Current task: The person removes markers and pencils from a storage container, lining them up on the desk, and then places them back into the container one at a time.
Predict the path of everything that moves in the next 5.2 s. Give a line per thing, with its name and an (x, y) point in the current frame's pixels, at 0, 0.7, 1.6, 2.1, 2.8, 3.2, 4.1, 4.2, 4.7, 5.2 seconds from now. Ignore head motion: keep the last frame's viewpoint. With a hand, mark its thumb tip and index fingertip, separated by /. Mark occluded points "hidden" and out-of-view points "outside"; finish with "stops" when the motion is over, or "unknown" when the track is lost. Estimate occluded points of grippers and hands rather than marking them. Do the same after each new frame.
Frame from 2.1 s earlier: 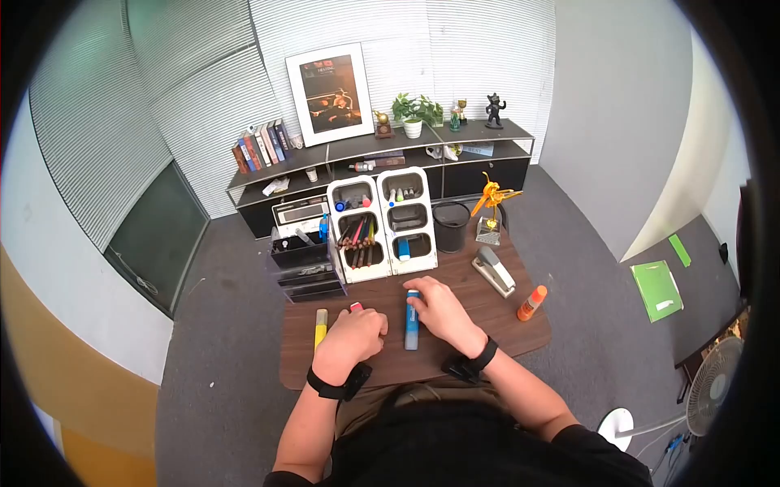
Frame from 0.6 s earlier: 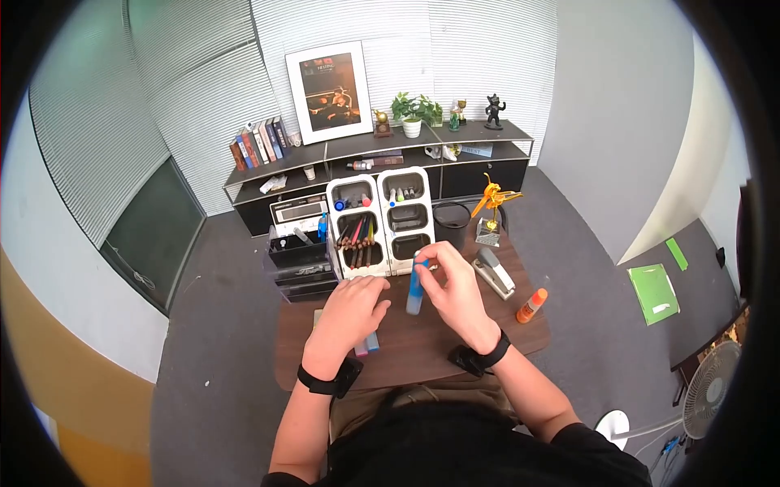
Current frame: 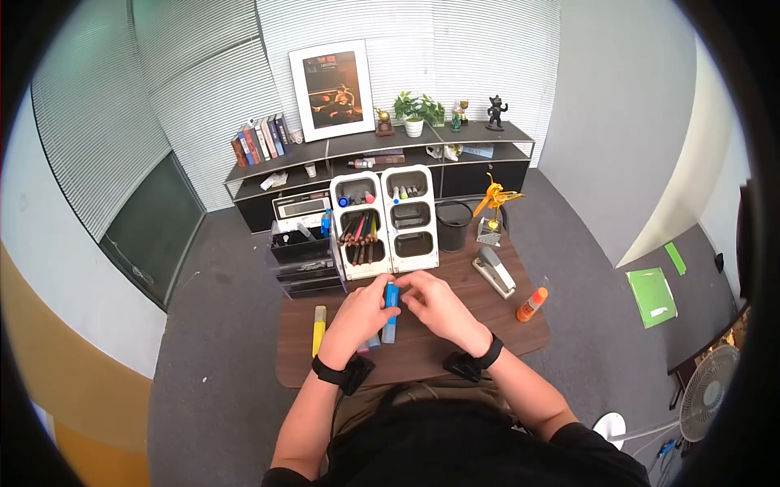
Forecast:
blue highlighter: (374, 337) (365, 336) (345, 331) stops
blue highlighter: (390, 312) (375, 331) (367, 323) (353, 334) stops
pink highlighter: (363, 347) (355, 342) (336, 331) (336, 331) (336, 331) (336, 331) hidden hidden hidden hidden
long white marker with blue tip: (396, 196) (396, 196) (396, 196) (396, 196) (402, 198) (401, 318) (366, 344) stops
left hand: (398, 312)/(392, 281) (377, 327)/(369, 305) (331, 331)/(320, 331) (324, 323)/(309, 318) (330, 318)/(313, 315) (352, 310)/(346, 306) (365, 329)/(366, 328) (367, 327)/(366, 324) (371, 323)/(368, 321) (370, 328)/(368, 328)
right hand: (408, 300)/(398, 285) (386, 347)/(376, 318) (367, 348)/(364, 316) (362, 330)/(367, 308) (412, 211)/(410, 187) (392, 293)/(384, 278) (424, 236)/(416, 213) (423, 230)/(411, 208) (418, 215)/(404, 199) (415, 208)/(405, 190)

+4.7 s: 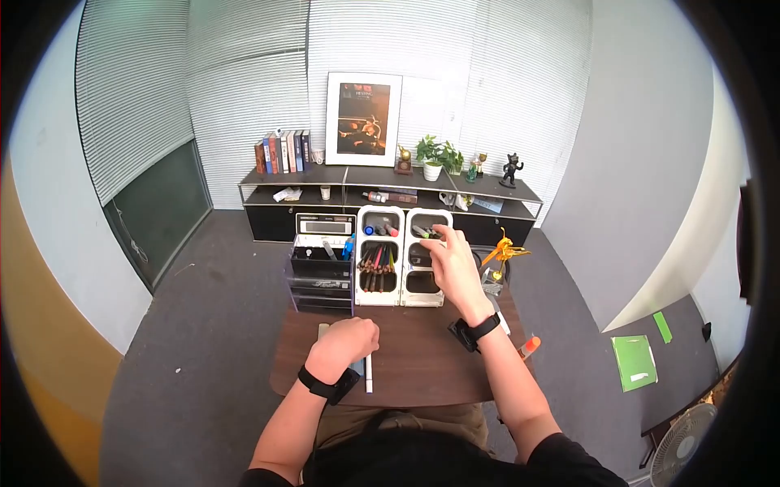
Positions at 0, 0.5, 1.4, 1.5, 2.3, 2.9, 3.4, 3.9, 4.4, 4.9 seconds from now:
white marker with green tip: (422, 231) (427, 228) (388, 351) (381, 352) (374, 357) stops
short white marker with black cap: hidden hidden hidden hidden (432, 232) (431, 234) (403, 303) (393, 320) (392, 341) (379, 356)
left hand: (373, 348)/(370, 345) (370, 353)/(368, 352) (363, 337)/(359, 339) (361, 340)/(360, 342) (369, 350)/(371, 349) (376, 333)/(378, 328) (374, 333)/(371, 331) (365, 336)/(366, 331) (373, 352)/(375, 333) (367, 346)/(375, 335)
right hand: (437, 255)/(427, 239) (436, 248)/(431, 230) (384, 339)/(379, 326) (383, 340)/(376, 327) (436, 269)/(432, 250) (442, 252)/(436, 231) (397, 332)/(407, 315) (410, 330)/(417, 327) (386, 359)/(392, 334) (380, 376)/(381, 356)

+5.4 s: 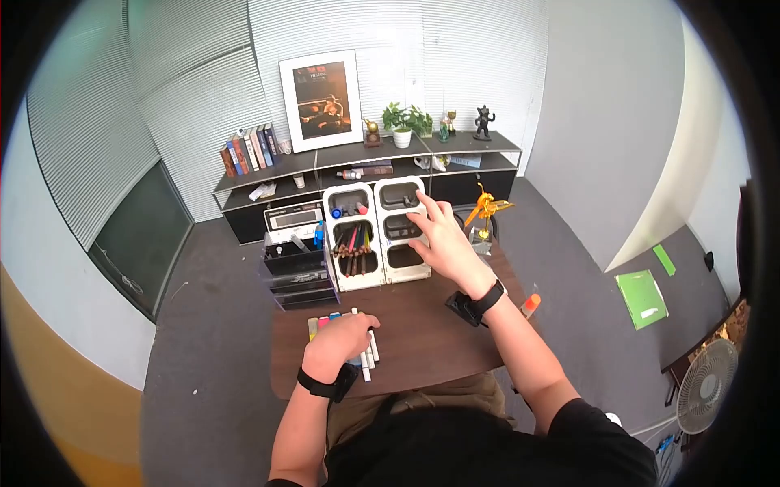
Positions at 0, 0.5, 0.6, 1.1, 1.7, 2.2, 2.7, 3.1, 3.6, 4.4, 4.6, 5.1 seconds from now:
short white marker with black cap: (407, 201) (407, 201) (407, 201) (402, 202) (394, 203) (381, 311) (379, 334) stops
brown pencil: hidden hidden hidden hidden hidden hidden hidden hidden hidden (373, 279) (399, 290) (396, 336)
left hand: (367, 336)/(373, 326) (360, 326)/(367, 319) (359, 325)/(366, 319) (358, 325)/(367, 318) (357, 319)/(362, 314) (353, 308)/(356, 307) (351, 312)/(353, 311) (354, 314)/(356, 309) (356, 311)/(358, 293) (353, 310)/(353, 304) stops
right hand: (415, 243)/(411, 213) (412, 233)/(404, 208) (411, 231)/(402, 210) (410, 227)/(392, 202) (404, 213)/(402, 208) (390, 324)/(391, 319) (390, 357)/(386, 349) (390, 359)/(384, 344) (385, 325)/(377, 302) (391, 288)/(384, 277) (406, 298)/(400, 284) (398, 353)/(391, 308)

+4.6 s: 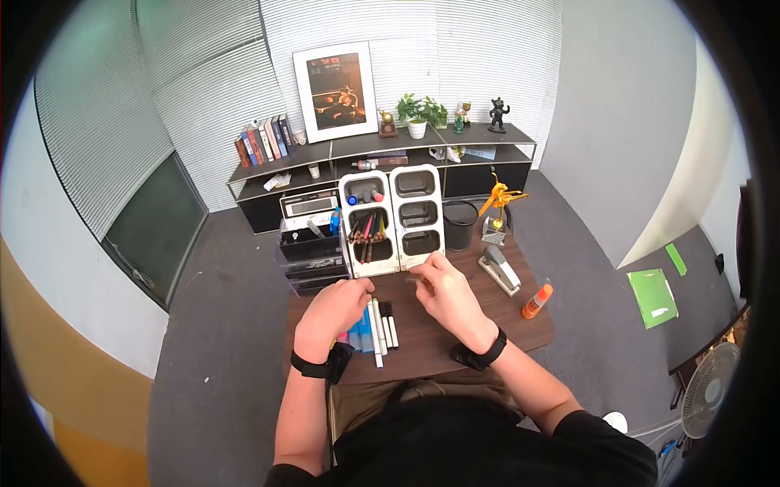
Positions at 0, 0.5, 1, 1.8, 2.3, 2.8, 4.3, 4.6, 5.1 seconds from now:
brown pencil: (413, 276) (409, 323) (408, 324) (398, 326) stops
brown pencil: hidden hidden hidden hidden (369, 252) (377, 266) (402, 327) stops
left hand: (366, 296)/(367, 290) (366, 297)/(366, 291) (361, 297)/(362, 294) (355, 297)/(359, 294) (358, 299)/(360, 295) (359, 299)/(361, 295) (326, 321)/(316, 319) stops
right hand: (420, 284)/(414, 270) (410, 340)/(405, 296) (411, 344)/(398, 287) (400, 327)/(390, 297) (381, 284)/(372, 267) (402, 276)/(393, 256) (402, 322)/(399, 304) (401, 322)/(397, 302) (373, 288)/(365, 269)

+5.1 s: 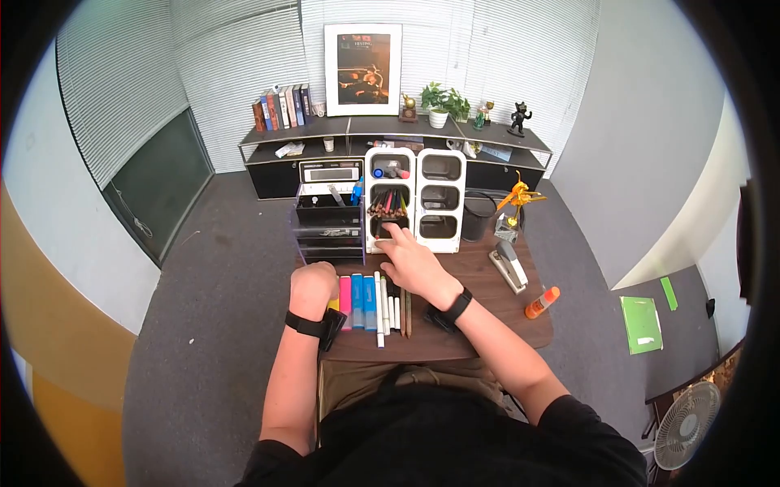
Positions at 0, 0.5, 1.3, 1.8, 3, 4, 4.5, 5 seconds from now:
brown pencil: (388, 228) (387, 232) (414, 306) stops
long dark pencil: hidden hidden hidden (416, 234) (437, 303) (417, 309) stops
lime green pencil: hidden hidden hidden hidden hidden (404, 205) (413, 200) (441, 297)
right hand: (386, 266)/(380, 244) (401, 257)/(391, 238) (415, 292)/(413, 275) (419, 246)/(415, 229) (432, 277)/(429, 265) (418, 256)/(412, 231) (431, 219)/(421, 195) (438, 271)/(434, 260)

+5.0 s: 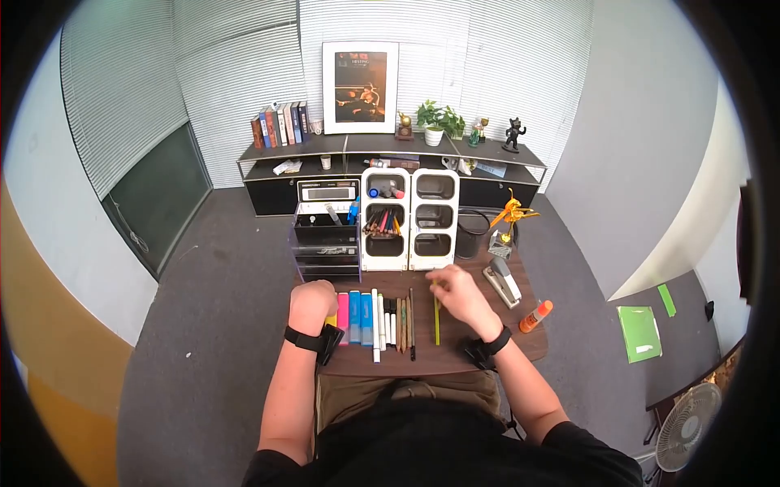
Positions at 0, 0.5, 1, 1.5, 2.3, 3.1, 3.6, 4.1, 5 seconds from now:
lime green pencil: (436, 313) (418, 325) stops
yellow pencil: (396, 225) (396, 225) (396, 225) (398, 221) (402, 221) (432, 316) (420, 323) stops
right hand: (432, 288)/(429, 277) (420, 313)/(413, 290) (420, 283)/(415, 264) (418, 247)/(407, 226) (415, 235)/(408, 222) (435, 288)/(429, 279) (419, 302)/(416, 293) (423, 283)/(421, 265) (453, 244)/(448, 238)

